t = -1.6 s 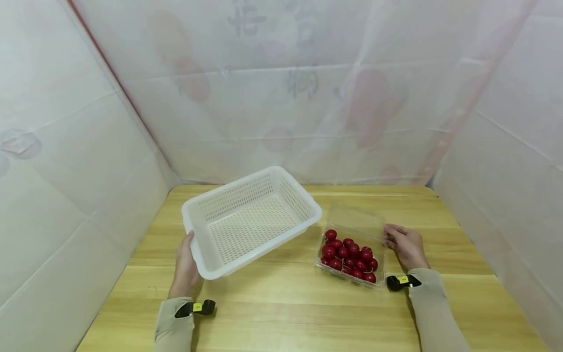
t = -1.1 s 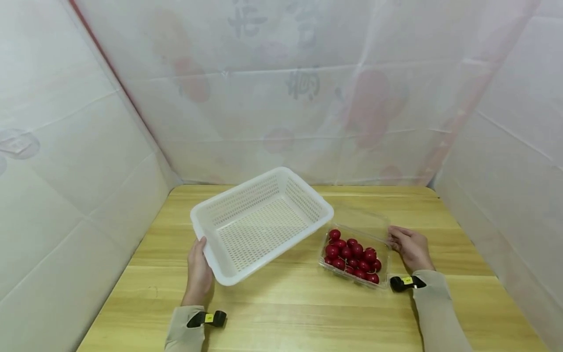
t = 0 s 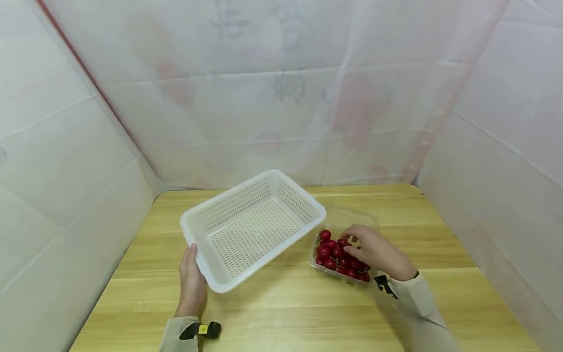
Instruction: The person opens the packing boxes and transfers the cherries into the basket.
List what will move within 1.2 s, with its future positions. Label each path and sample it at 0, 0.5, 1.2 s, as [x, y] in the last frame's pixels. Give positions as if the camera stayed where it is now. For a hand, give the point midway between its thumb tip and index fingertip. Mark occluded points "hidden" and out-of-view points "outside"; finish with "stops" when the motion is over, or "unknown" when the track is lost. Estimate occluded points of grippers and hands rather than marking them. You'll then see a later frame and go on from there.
red cherry: [347, 248] [350, 247] [348, 237]

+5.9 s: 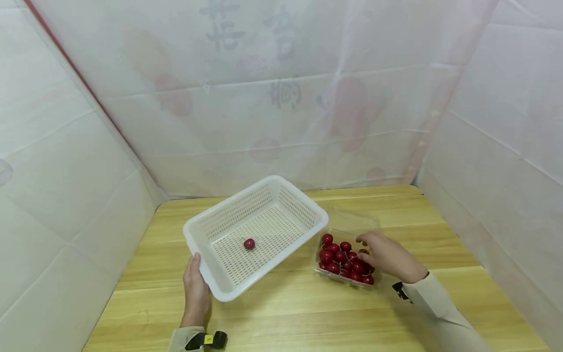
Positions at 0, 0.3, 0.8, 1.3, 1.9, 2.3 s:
red cherry: [363, 255] [363, 254] [361, 253] [360, 242] [341, 215] [313, 201]
right hand: [363, 252] [362, 258] [359, 256] [357, 245] [340, 218] [312, 208]

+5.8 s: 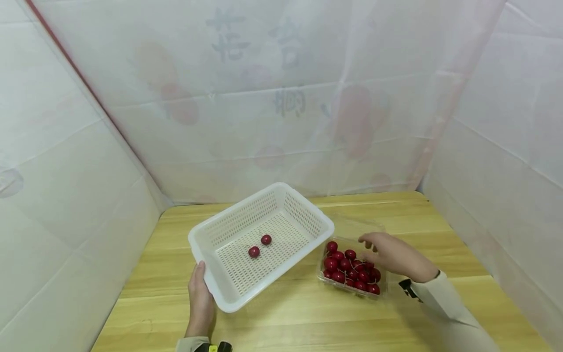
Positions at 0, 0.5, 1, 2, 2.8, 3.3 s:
red cherry: [374, 276] [374, 276] [373, 270] [377, 255] [347, 214] [305, 198]
right hand: [365, 251] [372, 270] [371, 273] [369, 259] [342, 218] [302, 203]

